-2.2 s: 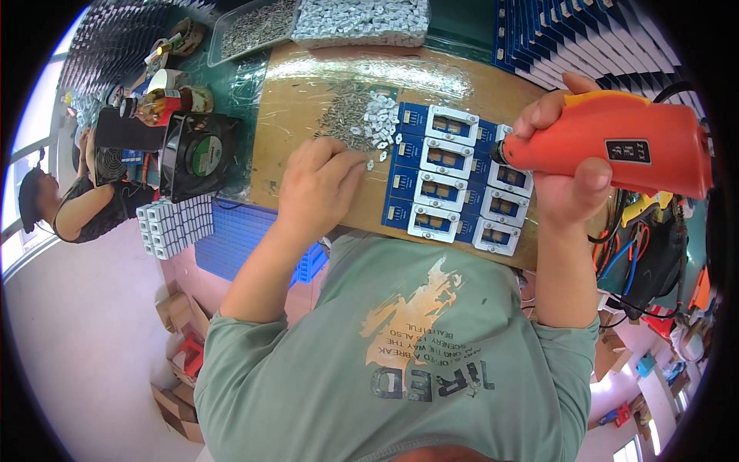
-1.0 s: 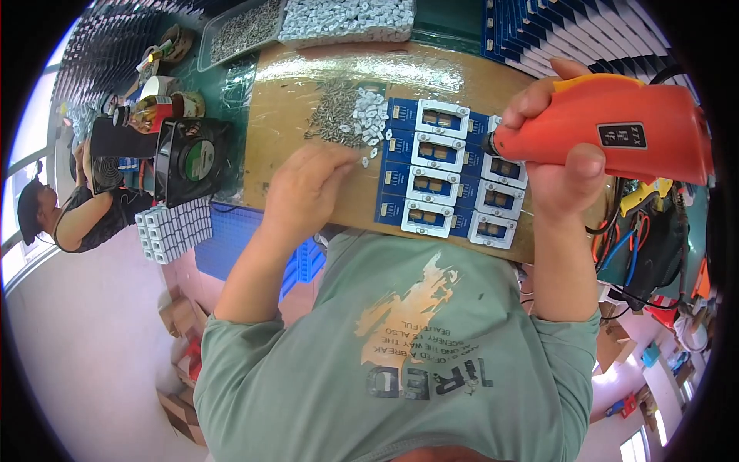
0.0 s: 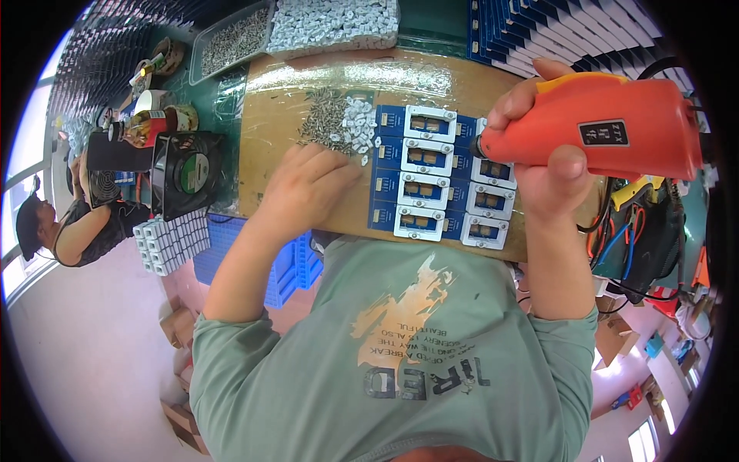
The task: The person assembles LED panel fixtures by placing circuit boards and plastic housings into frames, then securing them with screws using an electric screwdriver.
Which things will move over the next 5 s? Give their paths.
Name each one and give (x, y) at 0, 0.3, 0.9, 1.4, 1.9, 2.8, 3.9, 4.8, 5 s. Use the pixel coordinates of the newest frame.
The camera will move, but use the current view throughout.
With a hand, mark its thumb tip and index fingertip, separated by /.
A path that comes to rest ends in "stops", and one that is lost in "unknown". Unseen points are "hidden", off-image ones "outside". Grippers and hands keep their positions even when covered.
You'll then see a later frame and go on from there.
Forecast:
orange electric screwdriver: (589, 127) (588, 126) (544, 24) (536, 27) (524, 16) outside (566, 186) (618, 248) (627, 262)
left hand: (343, 184)/(356, 172) (354, 174)/(361, 161) (414, 114)/(409, 109) (413, 118)/(409, 105) (413, 117)/(408, 107) (426, 108)/(424, 78) (433, 123)/(431, 108) (509, 212)/(531, 181) (522, 240)/(545, 223)
right hand: (572, 168)/(531, 58) (577, 174)/(529, 51) (524, 83)/outside (504, 79)/outside (479, 71)/outside (339, 82)/(375, 8) (574, 170)/(568, 175) (654, 238)/(619, 218) (663, 259)/(641, 224)

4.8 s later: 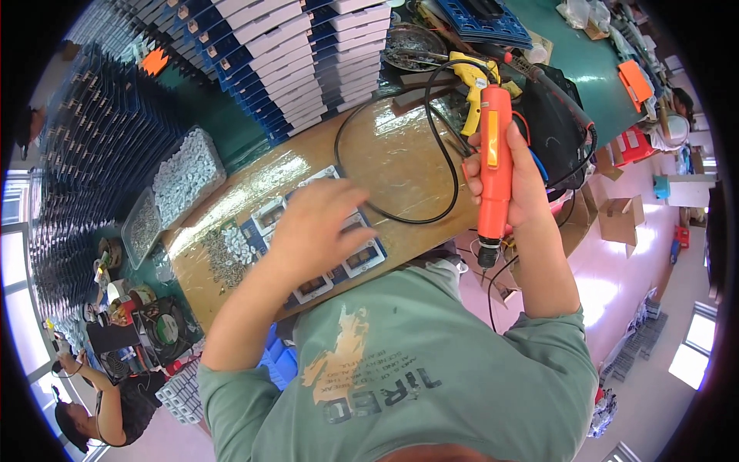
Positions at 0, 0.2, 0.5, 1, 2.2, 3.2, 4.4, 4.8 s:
orange electric screwdriver: (494, 167) (513, 169) (581, 183) (466, 161) (427, 157) (419, 162) (386, 130) (386, 130)
blue circuit board panel with white housings: (316, 237) (316, 237) (316, 237) (316, 237) (316, 237) (316, 237) (274, 206) (230, 233)
left hand: (366, 231)/(361, 196) (404, 238)/(411, 211) (432, 217)/(432, 207) (465, 198)/(471, 191) (269, 237)/(272, 224) (252, 236)/(244, 223) (236, 275)/(228, 252) (162, 313)/(155, 237)
right hand: (517, 125)/(475, 145) (543, 130)/(496, 128) (604, 161)/(559, 134) (478, 148)/(459, 142) (427, 135)/(424, 133) (420, 135)/(425, 116) (322, 229)/(303, 186) (297, 243)/(238, 201)

